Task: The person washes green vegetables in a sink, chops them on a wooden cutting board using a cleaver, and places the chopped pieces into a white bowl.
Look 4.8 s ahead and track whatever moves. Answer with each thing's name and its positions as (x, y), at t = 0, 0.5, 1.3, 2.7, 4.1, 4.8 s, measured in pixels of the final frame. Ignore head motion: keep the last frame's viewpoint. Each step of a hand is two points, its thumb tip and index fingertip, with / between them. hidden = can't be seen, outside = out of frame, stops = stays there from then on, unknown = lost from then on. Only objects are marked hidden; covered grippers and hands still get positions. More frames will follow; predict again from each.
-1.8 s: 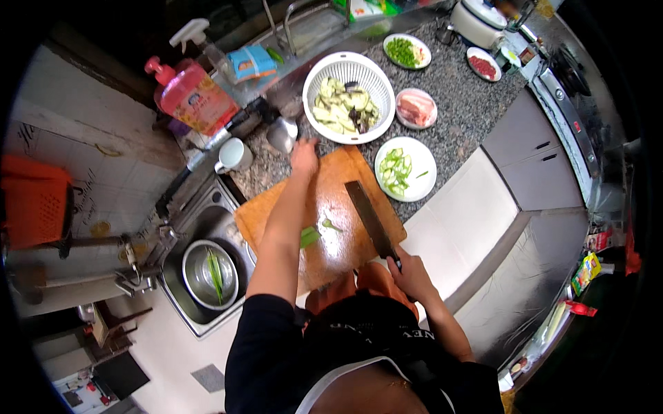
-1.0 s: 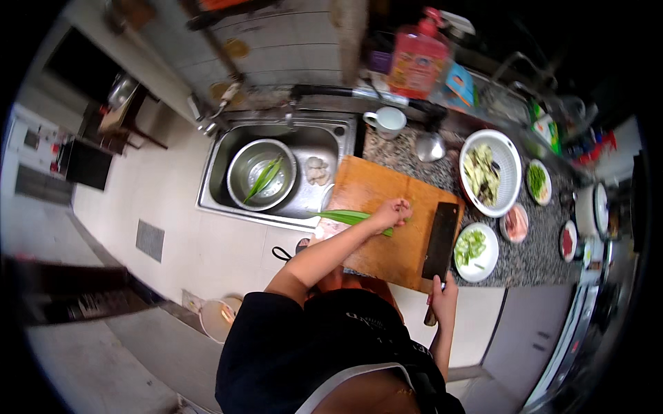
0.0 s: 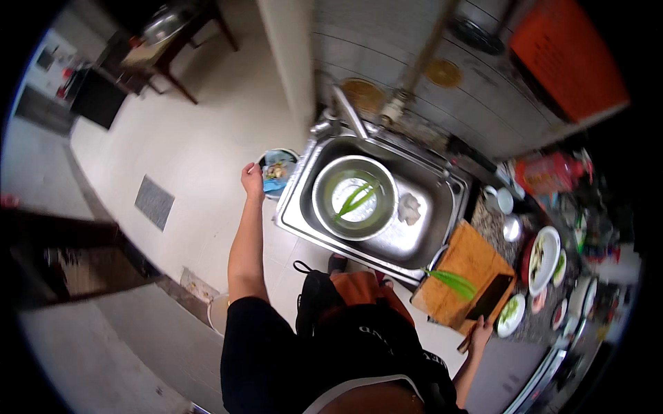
cleaver with wooden handle: (489, 298) (484, 303) (476, 292) (470, 306) (469, 299) (473, 292)
long green pepper: (452, 285) (452, 285) (468, 306) (487, 298) stops
left hand: (257, 162)/(253, 163) (430, 263)/(433, 261) (455, 286)/(461, 282) (457, 294)/(461, 291) (453, 291)/(455, 289) (454, 289)/(456, 288)
right hand: (482, 316)/(479, 319) (470, 324)/(470, 323) (470, 322)/(472, 315) (471, 338)/(473, 332) (473, 330)/(471, 327) (477, 323)/(475, 319)

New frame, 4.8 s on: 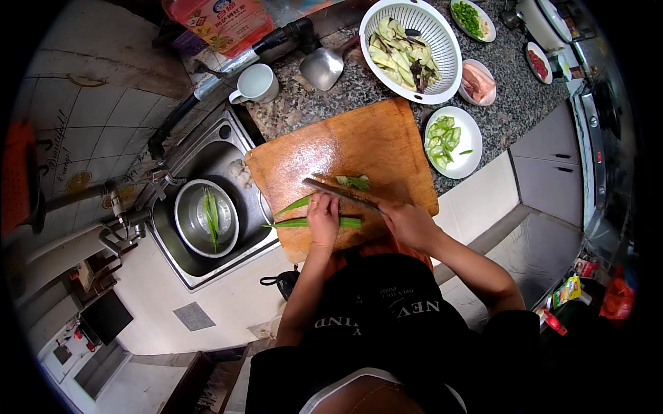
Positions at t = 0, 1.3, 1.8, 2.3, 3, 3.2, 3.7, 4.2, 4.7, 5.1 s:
cleaver with wooden handle: (342, 193) (355, 196) (338, 184) (326, 185) (336, 188) (331, 187) (318, 185) (309, 186) stops
left hand: (334, 198)/(333, 196) (337, 194)/(334, 191) (325, 195)/(324, 193) (326, 194)/(323, 194) (320, 193)/(319, 191) (320, 193)/(319, 192) (318, 193)/(317, 192) (314, 194)/(313, 192) (308, 192)/(306, 193) (304, 192)/(303, 192)
right hand: (388, 215)/(385, 211) (396, 218)/(390, 206) (376, 209)/(372, 198) (367, 206)/(363, 197) (372, 211)/(369, 199) (369, 211)/(366, 200) (357, 206)/(352, 196) (350, 205)/(348, 196) stops

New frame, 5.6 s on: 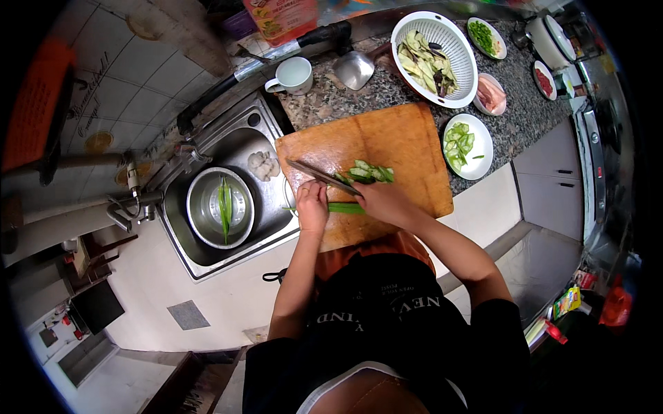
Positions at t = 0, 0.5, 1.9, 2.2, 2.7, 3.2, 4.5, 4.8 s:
cleaver with wooden handle: (324, 178) (328, 183) (384, 201) (386, 202) (360, 192) (358, 203) (344, 207) (339, 202)
long green pepper: (336, 208) (326, 206) (333, 206) (321, 215) (318, 214) (317, 212) (336, 206) (342, 210)
left hand: (322, 188)/(321, 187) (354, 217)/(354, 208) (358, 208)/(356, 204) (359, 205)/(356, 202) (356, 207)/(355, 203) (355, 208)/(352, 206) (332, 213)/(329, 210) (332, 212)/(332, 208)
right hand: (361, 198)/(358, 193) (364, 201)/(362, 194) (423, 226)/(416, 213) (429, 227)/(423, 215) (403, 212)/(395, 203) (400, 224)/(395, 215) (388, 229)/(381, 222) (380, 226)/(374, 217)

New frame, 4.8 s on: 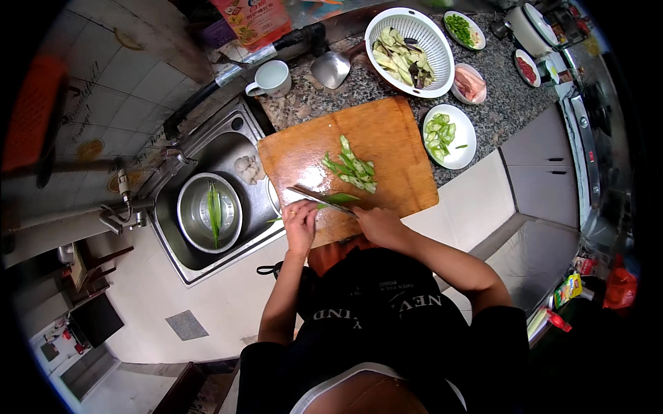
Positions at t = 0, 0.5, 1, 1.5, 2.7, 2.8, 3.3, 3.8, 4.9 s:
cleaver with wooden handle: (322, 200) (323, 199) (334, 211) (327, 208) (321, 211) (315, 207) (327, 214) (321, 210) (311, 200)
long green pepper: (320, 204) (316, 208) (288, 214) (289, 214) (284, 214) (283, 212) (285, 211) (285, 209) hidden
right hand: (364, 221)/(358, 213) (362, 222)/(358, 212) (368, 241)/(376, 222) (366, 229)/(363, 219) (356, 239)/(360, 225) (351, 234)/(354, 222) (364, 236)/(364, 229) (353, 238)/(355, 227) (346, 230)/(345, 214)

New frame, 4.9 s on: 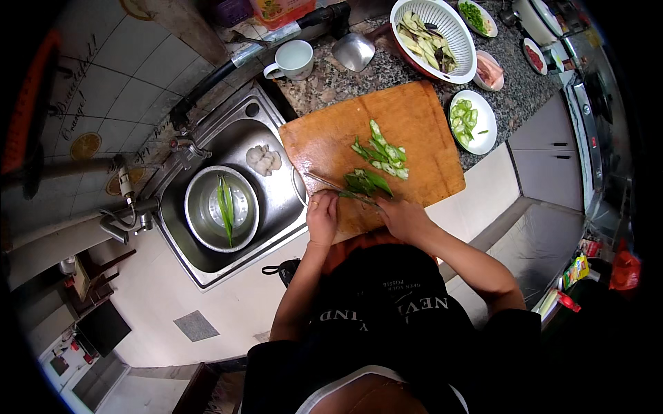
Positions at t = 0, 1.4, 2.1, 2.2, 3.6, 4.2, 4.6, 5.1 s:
cleaver with wooden handle: (342, 188) (417, 155) (397, 135) (396, 131) (422, 174) (419, 174) (385, 168) (370, 187)
pile of green pepper slices: (379, 158) (379, 158) (379, 158) (379, 158) (379, 158) (379, 158) (372, 160) (362, 163)
green pepper stem ends: hidden (349, 184) (239, 290) (230, 296) hidden hidden hidden hidden
left hand: (336, 198)/(334, 196) (383, 178)/(387, 166) (231, 290)/(230, 284) (223, 296)/(224, 292) (246, 207)/(243, 200) (377, 179)/(351, 143) (384, 166)/(369, 136) (381, 170)/(368, 148)
right hand: (381, 219)/(378, 202) (444, 191)/(440, 185) (422, 164)/(425, 165) (418, 161)/(423, 163) (418, 210)/(418, 216) (421, 203)/(423, 209) (389, 199)/(388, 204) (374, 213)/(376, 218)

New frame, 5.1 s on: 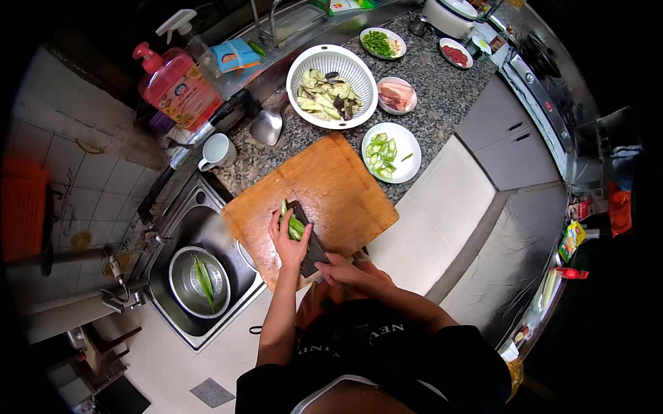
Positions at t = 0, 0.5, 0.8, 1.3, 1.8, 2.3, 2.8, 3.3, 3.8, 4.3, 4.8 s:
cleaver with wooden handle: (308, 243) (389, 171) (404, 145) (419, 137) (366, 164) (298, 209) (308, 204) (322, 206) (312, 211) (303, 228) (309, 226)
pair of long green peppers: (204, 280) (204, 280) (204, 280) (204, 280) (204, 280) (204, 280) (204, 280) (206, 266) (212, 269) (203, 269) (186, 263)
pile of green pepper slices: (293, 225) (384, 152) (388, 148) (385, 147) (390, 152) stops
left hand: (311, 227)/(293, 211) (394, 156)/(386, 136) (396, 151)/(390, 136) (405, 152)/(403, 146) (273, 236)/(275, 245) (227, 316)/(229, 313) (219, 290)/(210, 288) (224, 269)/(208, 271) (220, 270)/(218, 272) (219, 273)/(216, 272) (194, 275)/(188, 266)
right hand: (316, 265)/(321, 268) (395, 197)/(396, 202) (414, 171)/(416, 176) (431, 164)/(429, 166) (391, 189)/(393, 192) (329, 227)/(325, 213) (338, 231)/(332, 213) (348, 236)/(343, 216) (339, 242)/(337, 222) (327, 259)/(329, 246) (328, 256)/(333, 244)

